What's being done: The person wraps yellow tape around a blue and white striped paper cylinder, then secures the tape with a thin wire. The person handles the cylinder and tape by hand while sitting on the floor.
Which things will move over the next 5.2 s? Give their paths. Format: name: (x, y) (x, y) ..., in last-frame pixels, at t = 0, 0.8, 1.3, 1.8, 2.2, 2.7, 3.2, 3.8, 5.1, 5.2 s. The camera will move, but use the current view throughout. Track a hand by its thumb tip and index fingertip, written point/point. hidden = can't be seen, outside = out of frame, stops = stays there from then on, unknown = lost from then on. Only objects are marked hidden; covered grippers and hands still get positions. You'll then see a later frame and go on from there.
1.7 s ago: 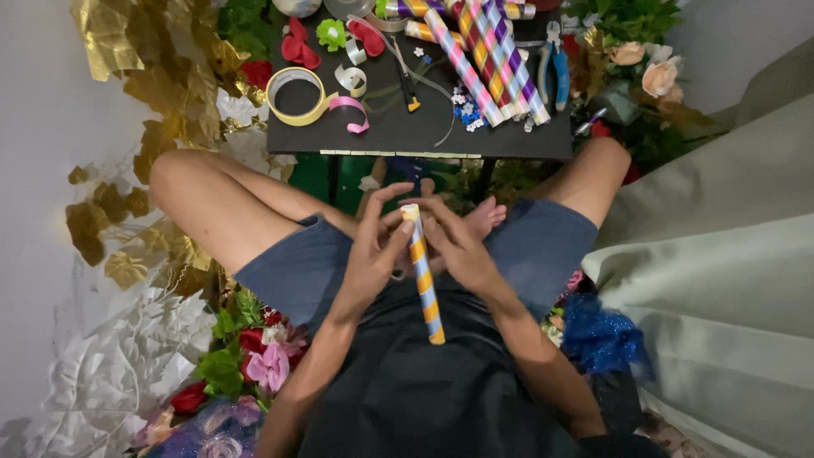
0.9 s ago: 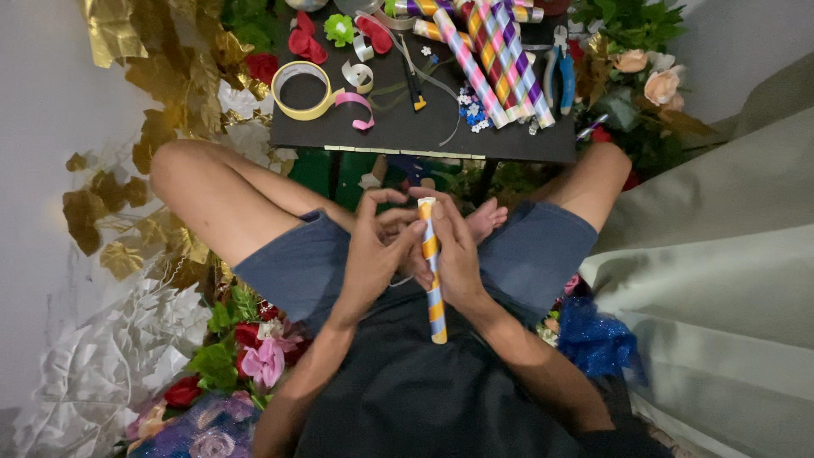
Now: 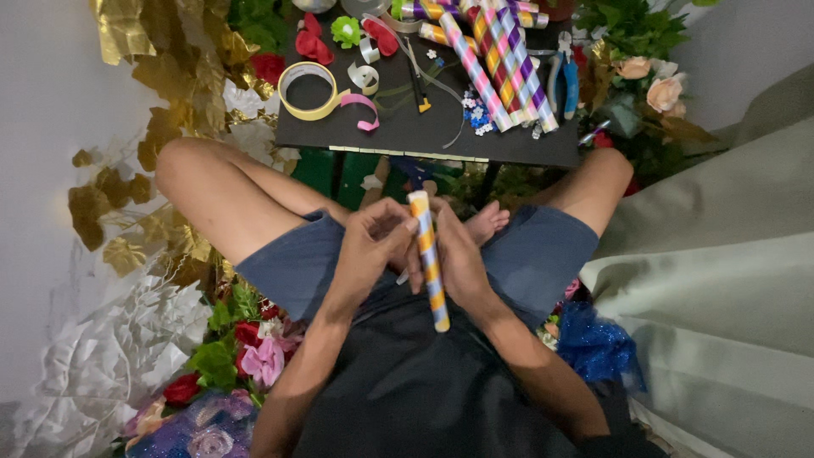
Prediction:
yellow and pale blue striped paper cylinder: (430, 261) (423, 233) (423, 235) (423, 235) (424, 239) (432, 236) (440, 236) stops
thin translucent ribbon strip: (403, 274) (391, 269) (389, 265) (390, 264) (393, 266) (399, 264) (408, 276) (404, 276) hidden hidden
left hand: (423, 229)/(419, 233) (402, 206)/(400, 212) (399, 205)/(399, 212) (398, 205)/(398, 214) (402, 207)/(400, 216) (412, 210)/(412, 218) stops
right hand: (443, 212)/(410, 201) (418, 236)/(415, 224) (419, 234)/(415, 224) (419, 234)/(414, 225) (420, 235)/(411, 231) (419, 233)/(416, 191) (428, 233)/(428, 186) (429, 232)/(426, 188) (427, 236)/(432, 183) (429, 233)/(433, 182)

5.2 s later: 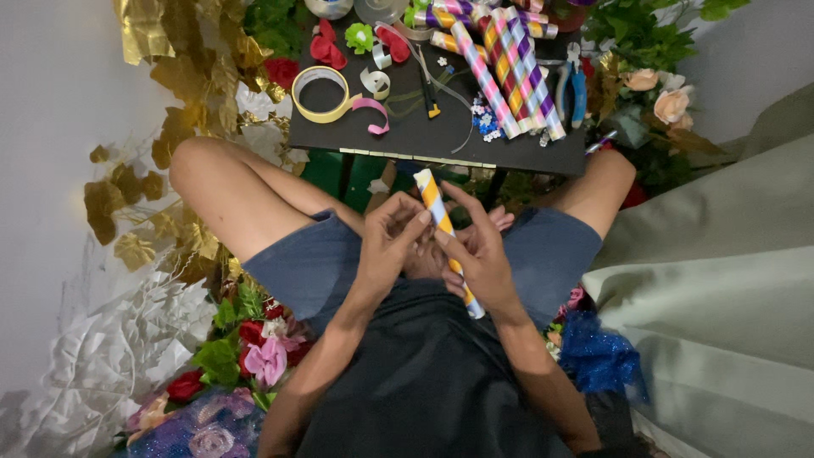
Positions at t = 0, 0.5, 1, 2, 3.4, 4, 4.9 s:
yellow and pale blue striped paper cylinder: (449, 243) (441, 237) (453, 231) (453, 231) (448, 237) (453, 235) (432, 195)
thin translucent ribbon strip: hidden hidden (434, 210) (434, 210) hidden hidden (411, 220)
left hand: (428, 213)/(427, 219) (424, 210)/(423, 216) (432, 217)/(430, 225) (431, 216)/(432, 225) (432, 218)/(431, 223) (428, 222)/(427, 202) (392, 200)/(392, 199)
right hand: (438, 234)/(443, 184) (425, 233)/(430, 187) (445, 230)/(448, 185) (442, 225)/(449, 181) (446, 232)/(438, 188) (442, 223)/(446, 182) (441, 233)/(440, 221)

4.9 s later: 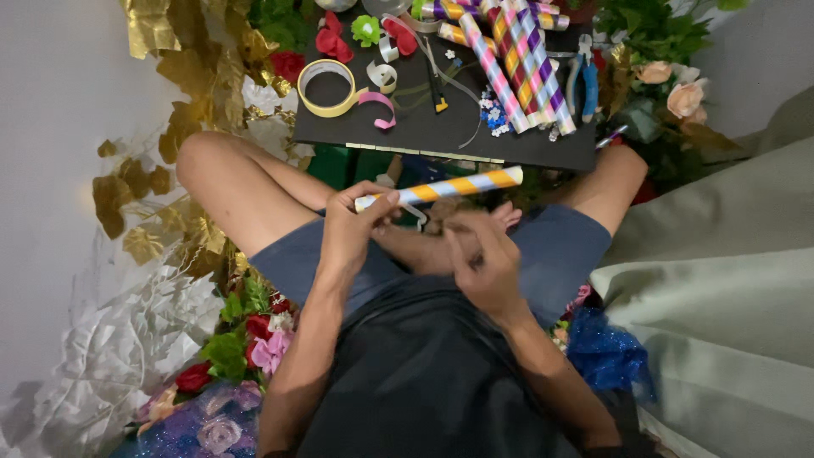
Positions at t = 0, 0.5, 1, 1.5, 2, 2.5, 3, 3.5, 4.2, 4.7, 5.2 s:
yellow and pale blue striped paper cylinder: (439, 191) (452, 186) (465, 192) (471, 188) (457, 178) (461, 177) (468, 190) (473, 195) (482, 204) (488, 202) (471, 197)
thin translucent ribbon strip: (417, 216) (421, 216) (438, 222) (448, 228) (456, 207) (467, 208) (477, 213) (481, 215) (485, 246) (492, 251) (477, 254)
left hand: (398, 196)/(398, 195) (407, 194)/(408, 198) (418, 196)/(421, 211) (442, 222)/(442, 192) (429, 210)/(429, 186) (432, 213)/(434, 190) (436, 223)/(444, 208) (439, 228)/(451, 221) (438, 232)/(455, 234) (438, 225)/(454, 202) (448, 219)/(457, 189)
right hand: (447, 229)/(447, 217) (429, 212)/(429, 212) (433, 207)/(442, 215) (441, 206)/(448, 213) (470, 204)/(468, 213) (482, 205)/(483, 217) (486, 209)/(488, 218) (484, 210)/(489, 217) (484, 210)/(491, 217) (474, 215)/(481, 216) (473, 206)/(470, 217)

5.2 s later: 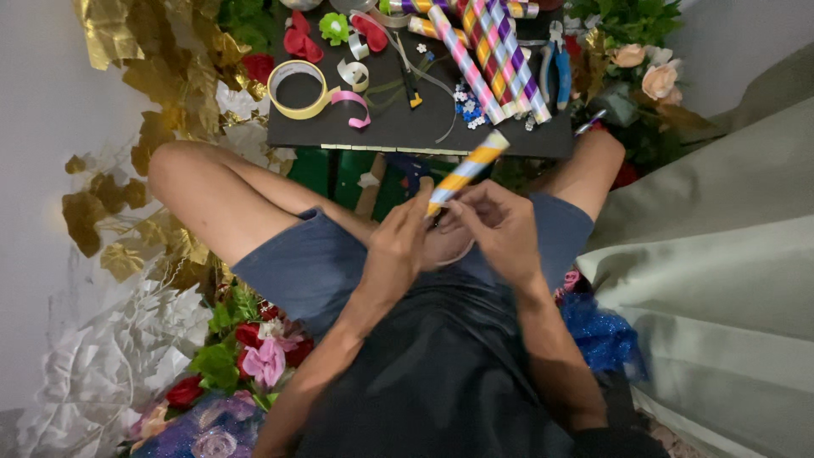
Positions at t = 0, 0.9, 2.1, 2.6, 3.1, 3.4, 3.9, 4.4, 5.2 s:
yellow and pale blue striped paper cylinder: (446, 191) (434, 190) (440, 210) (444, 216) (444, 223) (447, 230) (445, 217) (434, 214) (433, 222)
thin translucent ribbon strip: (455, 248) (466, 199) (471, 202) (474, 202) (475, 204) (474, 204) (472, 205) (471, 206) (483, 196)
left hand: (425, 214)/(432, 183) (432, 231)/(430, 195) (432, 236)/(438, 213) (430, 233)/(448, 218) (425, 233)/(446, 235) (426, 238)/(452, 249) (460, 249)/(437, 181) (436, 221)/(441, 186) (437, 230)/(439, 195)
right hand: (448, 200)/(447, 211) (485, 194)/(486, 201) (484, 194)/(483, 202) (480, 194)/(479, 203) (473, 198)/(477, 204) (471, 201)/(479, 209) (469, 199)/(475, 206) (463, 194)/(458, 199) (502, 189)/(499, 199)

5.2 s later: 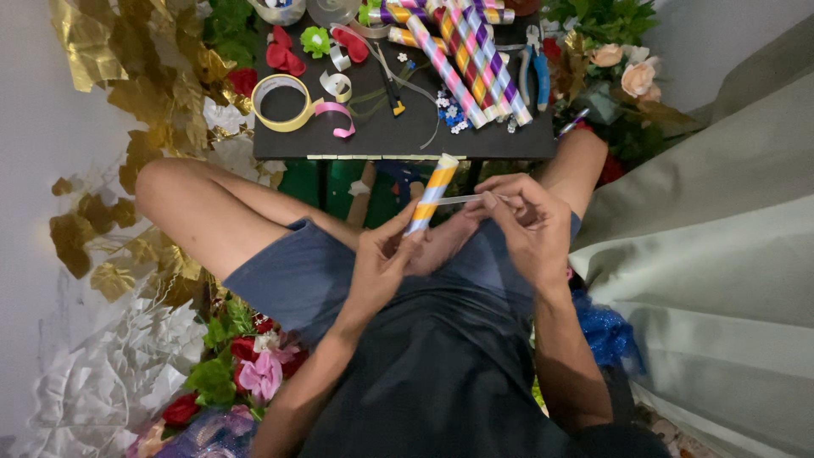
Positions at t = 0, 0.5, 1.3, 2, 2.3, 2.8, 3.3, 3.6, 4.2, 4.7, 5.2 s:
yellow and pale blue striped paper cylinder: (417, 226) (424, 233) (429, 243) (430, 260) (426, 259) (425, 254) (418, 250) (416, 249) (413, 248) (429, 257) (434, 268)
thin translucent ribbon strip: (463, 198) (467, 198) (471, 199) hidden hidden hidden (463, 203) (461, 207) (463, 209) (479, 209) (483, 210)
left hand: (421, 233)/(422, 199) (426, 238)/(432, 205) (423, 244)/(444, 218) (423, 250)/(455, 246) (412, 245)/(437, 261) (451, 244)/(427, 191) (432, 234)/(436, 196) (434, 231)/(433, 191) (432, 231)/(428, 193) (447, 241)/(449, 211) (448, 248)/(460, 221)
right hand: (480, 190)/(478, 200) (486, 186)/(484, 197) (480, 189)/(477, 194) (477, 201)/(486, 212) (473, 208)/(482, 217) (464, 204)/(466, 219) (470, 195)/(467, 203) (473, 207)/(466, 209) (477, 207)/(473, 213) (488, 205)/(482, 211) (487, 208)/(482, 212)

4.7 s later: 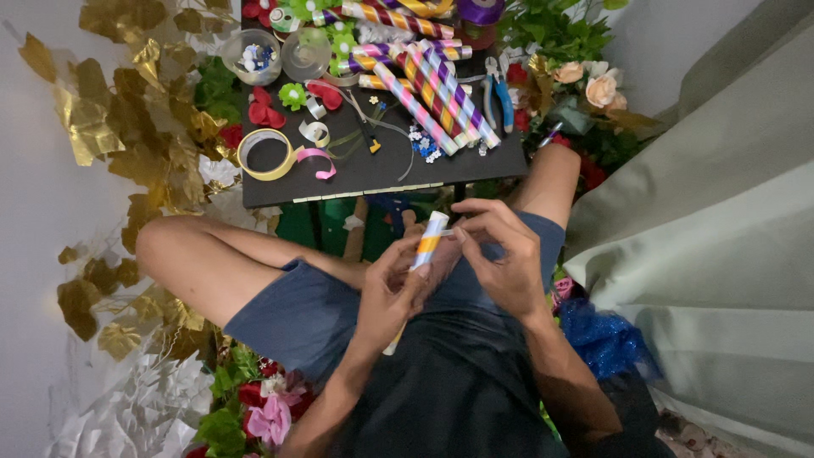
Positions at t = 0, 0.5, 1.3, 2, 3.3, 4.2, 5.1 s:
yellow and pale blue striped paper cylinder: (412, 282) (418, 292) (415, 304) (372, 293) (378, 293) stops
left hand: (427, 265)/(426, 237) (428, 272)/(438, 245) (422, 267)/(443, 259) (380, 239)/(390, 266) (382, 239)/(395, 263) (391, 241)/(406, 262) (391, 241)/(405, 263)
right hand: (456, 227)/(451, 234) (456, 230)/(452, 235) (441, 243)/(443, 250) (418, 206)/(414, 220) (396, 231)/(395, 236) (402, 234)/(407, 237) (398, 235)/(403, 237)

